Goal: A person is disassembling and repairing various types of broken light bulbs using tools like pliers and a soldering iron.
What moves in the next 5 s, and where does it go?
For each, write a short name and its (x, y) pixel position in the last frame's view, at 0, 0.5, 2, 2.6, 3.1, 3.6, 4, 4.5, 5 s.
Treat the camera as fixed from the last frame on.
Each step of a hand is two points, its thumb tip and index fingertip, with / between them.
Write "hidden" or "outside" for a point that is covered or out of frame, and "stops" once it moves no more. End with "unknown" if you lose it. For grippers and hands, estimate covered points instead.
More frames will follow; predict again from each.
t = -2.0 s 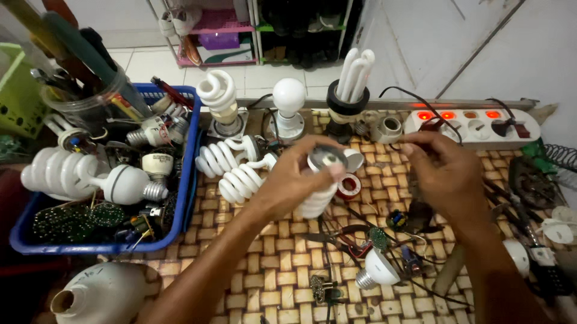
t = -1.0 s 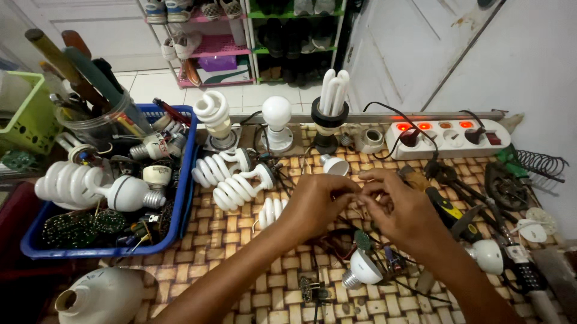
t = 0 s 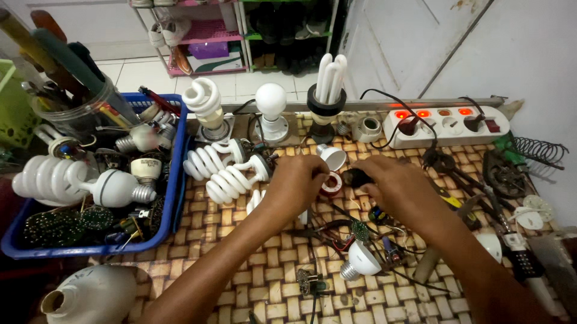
dark worn block-shaped tool: (362, 177) (383, 163) stops
flat metal file: (435, 250) (449, 225) (388, 197) (381, 192) (375, 191) (373, 190) (370, 188) stops
left hand: (322, 176)/(327, 178) (335, 176)/(348, 191) (343, 187)/(352, 193) (341, 192)/(354, 196) (344, 193)/(352, 193) (344, 194)/(352, 192) (349, 192)/(352, 191) (350, 179)/(348, 188) (352, 184)/(352, 187)
right hand: (366, 191)/(352, 165) (421, 249)/(438, 228) (396, 211)/(392, 189) (394, 220)/(386, 198) (381, 218)/(376, 188) (381, 221)/(375, 187) (381, 219)/(374, 188) stops

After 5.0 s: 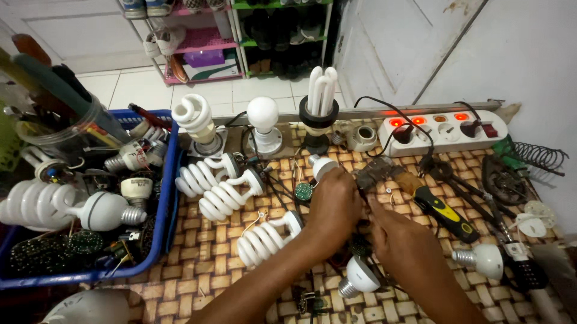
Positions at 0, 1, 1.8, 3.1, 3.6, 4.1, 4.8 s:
white spiral bulb with open grey base: (268, 238) (268, 238) (268, 238) (330, 192) (329, 187) (322, 174) (314, 169)
flat metal file: (364, 198) (401, 182) hidden hidden hidden hidden hidden
short thin wire: hidden hidden (361, 175) (359, 157) (355, 174) (354, 178) (347, 180)
left hand: (347, 193)/(348, 197) (338, 191)/(347, 200) (362, 176)/(365, 180) (344, 216)/(343, 169) (342, 204)/(351, 168) (340, 204)/(333, 156) (340, 192)/(325, 152)
right hand: (376, 225)/(372, 198) (397, 197)/(400, 178) (367, 183)/(363, 152) (363, 150)/(360, 143) (360, 176)/(352, 165) (362, 183)/(359, 174) (357, 179)/(355, 173)

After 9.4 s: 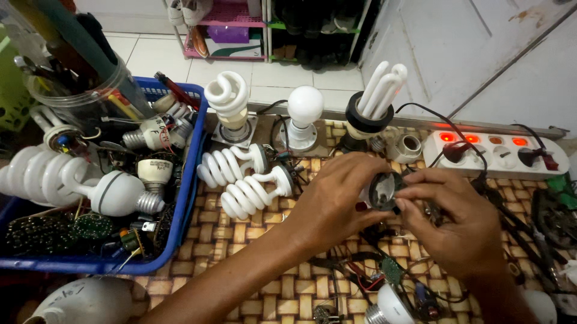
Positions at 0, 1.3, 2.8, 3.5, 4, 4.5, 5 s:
white spiral bulb with open grey base: (382, 192) (384, 194) (364, 175) (363, 187) (371, 188) (383, 200) (385, 206)
short thin wire: hidden hidden hidden (411, 202) (407, 184) (413, 190) (409, 192)
left hand: (390, 213)/(386, 170) (387, 213)/(386, 173) (389, 203)/(367, 148) (398, 218)/(372, 165) (387, 204)/(371, 159) (406, 211)/(386, 176) (400, 214)/(382, 179)
right hand: (400, 203)/(402, 195) (400, 199)/(402, 196) (422, 225)/(410, 207) (417, 213)/(418, 206) (420, 197)/(417, 179) (430, 196)/(428, 187) (424, 195)/(419, 185)

